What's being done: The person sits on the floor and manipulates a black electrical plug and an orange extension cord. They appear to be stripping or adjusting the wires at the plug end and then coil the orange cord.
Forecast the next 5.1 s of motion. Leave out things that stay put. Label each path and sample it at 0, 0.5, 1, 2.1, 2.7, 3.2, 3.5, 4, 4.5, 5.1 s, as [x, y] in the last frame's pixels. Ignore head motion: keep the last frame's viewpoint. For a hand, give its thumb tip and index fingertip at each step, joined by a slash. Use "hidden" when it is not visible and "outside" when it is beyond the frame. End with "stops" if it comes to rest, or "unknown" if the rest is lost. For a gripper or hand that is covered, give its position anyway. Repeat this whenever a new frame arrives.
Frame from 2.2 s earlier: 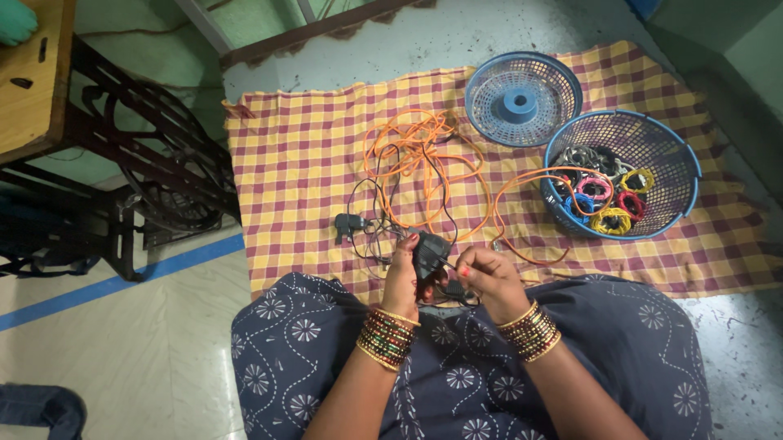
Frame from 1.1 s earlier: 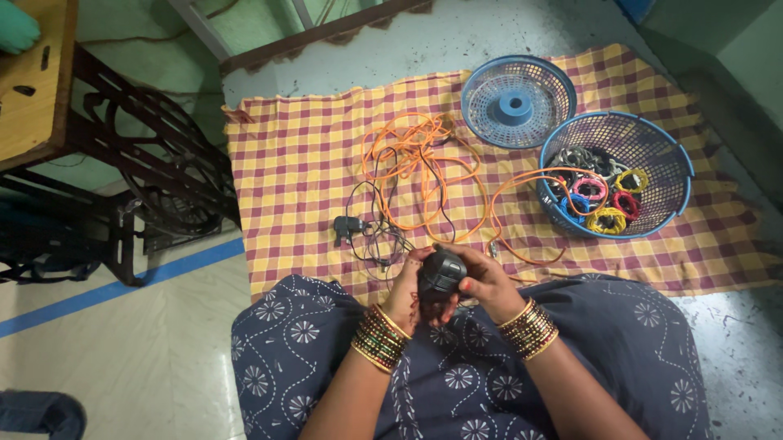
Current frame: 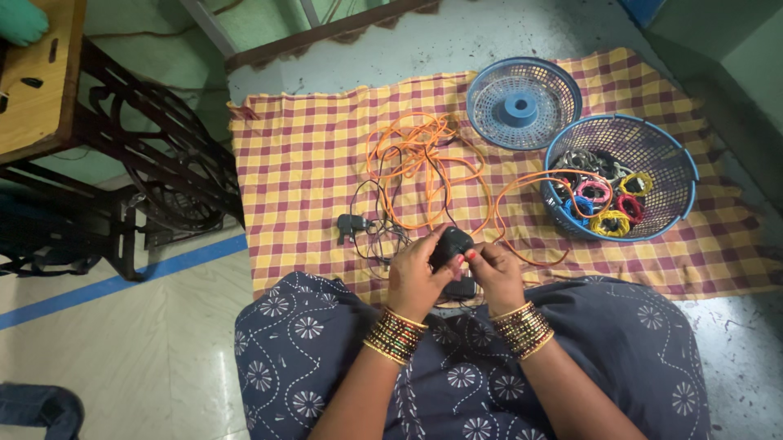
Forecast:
black power adapter with cord: [450, 248] [444, 243] [444, 246] [437, 249] [424, 248] [429, 254] [433, 264] [450, 254] [447, 245] [426, 245]
left hand: [463, 261]/[444, 225] [453, 244]/[437, 220] [442, 239]/[438, 233] [422, 234]/[429, 233] [404, 232]/[419, 239] [410, 235]/[425, 239] [418, 241]/[439, 246] [425, 241]/[464, 249] [466, 256]/[449, 226] [429, 250]/[430, 221]
right hand: [469, 251]/[467, 262] [464, 255]/[458, 261] [464, 253]/[460, 265] [468, 262]/[465, 265] [461, 266]/[461, 273] [464, 261]/[466, 256] [465, 268]/[463, 240] [477, 250]/[473, 241] [479, 250]/[476, 239] [456, 269]/[457, 276]

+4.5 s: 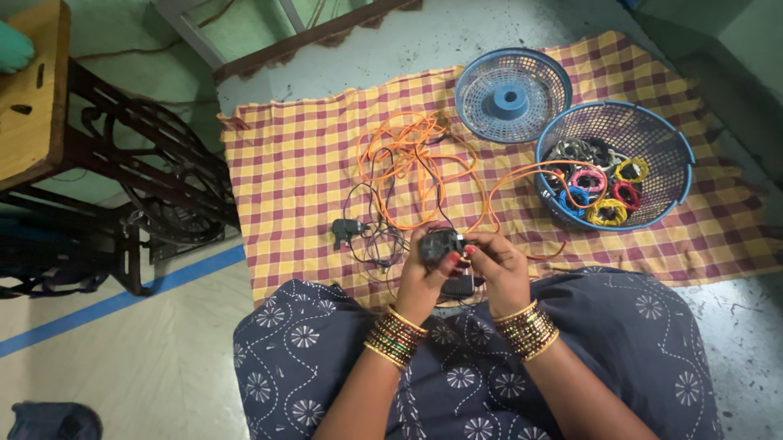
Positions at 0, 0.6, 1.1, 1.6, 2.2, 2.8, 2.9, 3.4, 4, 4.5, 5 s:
black power adapter with cord: [438, 247] [416, 249] [423, 257] [418, 254] [429, 270] [432, 261] [431, 261] [445, 282] [453, 287] [448, 285] [437, 277]
left hand: [456, 258]/[439, 227] [417, 254]/[418, 225] [411, 273]/[428, 232] [404, 244]/[421, 243] [419, 241]/[426, 252] [450, 279]/[430, 236] [447, 276]/[433, 241] [457, 293]/[450, 270] [459, 296]/[468, 273] [438, 260]/[456, 282] [428, 250]/[449, 268]
right hand: [471, 250]/[467, 239] [446, 272]/[448, 278] [436, 300]/[437, 306] [441, 275]/[457, 268] [448, 291]/[452, 287] [451, 288]/[462, 284] [454, 290]/[462, 284] [472, 283]/[473, 275] [471, 281]/[470, 270] [474, 273]/[473, 255] [464, 267]/[458, 254]

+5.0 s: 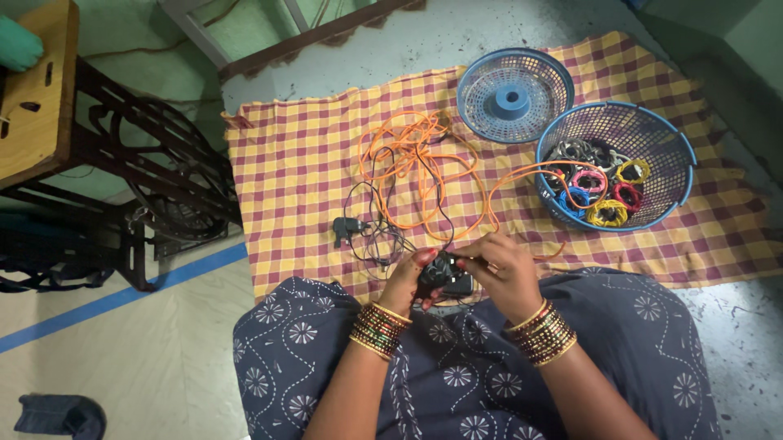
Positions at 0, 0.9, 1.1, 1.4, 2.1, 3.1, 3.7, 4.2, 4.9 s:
black power adapter with cord: [436, 274] [431, 253] [437, 239] [452, 240] [668, 127] [618, 137] [605, 152] stops
orange cable: [491, 197] [491, 197] [491, 197] [491, 197] [491, 197] [491, 197] [491, 189] [440, 221] [452, 237]
left hand: [427, 247]/[448, 265] [418, 241]/[431, 233] [435, 248]/[436, 228] [440, 248]/[446, 228] [428, 236]/[435, 233] [429, 239]/[432, 236] [427, 241]/[427, 237] [423, 244]/[426, 241] [438, 240]/[443, 236]
right hand: [463, 264]/[457, 251] [445, 275]/[447, 241] [447, 262]/[450, 228] [448, 260]/[455, 227] [654, 129]/[676, 117] [602, 144]/[624, 130] [461, 227]/[471, 196] [409, 263]/[399, 232] [463, 278]/[459, 273]

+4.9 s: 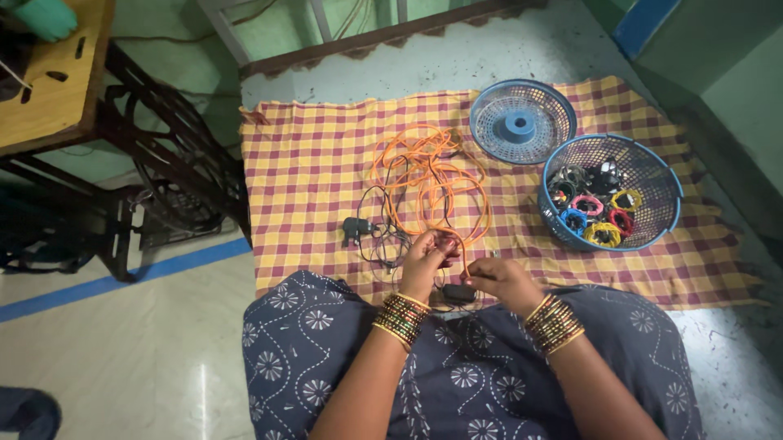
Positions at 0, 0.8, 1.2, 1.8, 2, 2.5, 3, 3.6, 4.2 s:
orange cable: [460, 241] [483, 222] [475, 234] [465, 232] [444, 224] [416, 243] [457, 234] [477, 261] [482, 263]
left hand: [448, 242]/[452, 239] [475, 257]/[474, 258] [464, 258]/[473, 267] [445, 239]/[459, 232] [427, 228]/[436, 210] [394, 225]/[395, 208] [436, 245]/[445, 231] [465, 268]/[485, 270] [478, 271]/[495, 280]
right hand: [467, 281]/[463, 277] [490, 243]/[492, 224] [486, 239]/[481, 230] [472, 257]/[469, 244] [458, 261]/[458, 255] [441, 289]/[441, 280] [475, 260]/[480, 257] [494, 244]/[498, 236] [490, 247]/[488, 245]

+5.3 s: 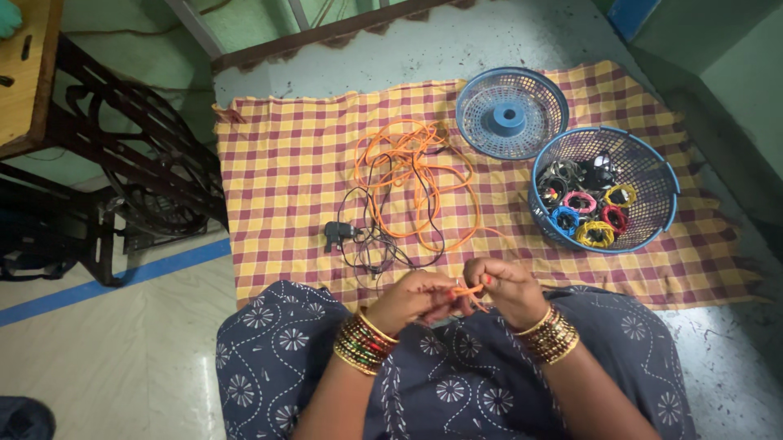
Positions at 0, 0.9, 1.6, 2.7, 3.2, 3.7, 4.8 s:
orange cable: [466, 290] [455, 265] [394, 239] [434, 303] [481, 292] [460, 255] [443, 198]
left hand: [454, 292]/[466, 306] [444, 272]/[466, 262] [366, 240]/[389, 223] [414, 247]/[425, 226] [453, 287]/[459, 275] [418, 253]/[421, 245] [352, 235]/[368, 239]
right hand: [481, 278]/[476, 289] [471, 274]/[455, 262] [442, 270]/[442, 258] [468, 265]/[463, 282] [489, 250]/[483, 265] [489, 246]/[460, 271] [530, 228]/[552, 214]

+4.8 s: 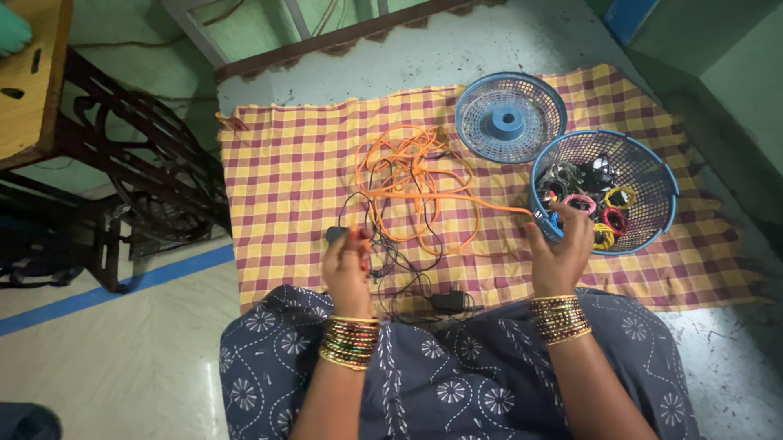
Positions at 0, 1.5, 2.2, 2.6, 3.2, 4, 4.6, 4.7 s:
orange cable: [443, 197] [481, 272] [460, 281] [477, 298] [389, 246] [359, 245] [377, 245] [395, 247]
left hand: [353, 234]/[369, 238] [468, 293]/[482, 306] [461, 293]/[477, 290] [459, 315]/[484, 323] [358, 241]/[384, 230] [341, 222]/[346, 210] [362, 223]/[372, 220] [391, 232]/[401, 234]
right hand: [529, 226]/[551, 212] [474, 243]/[472, 229] [459, 264]/[451, 245] [463, 259]/[461, 247] [429, 282]/[426, 270] [432, 294]/[432, 299] [451, 288]/[454, 280] [457, 283]/[459, 275]

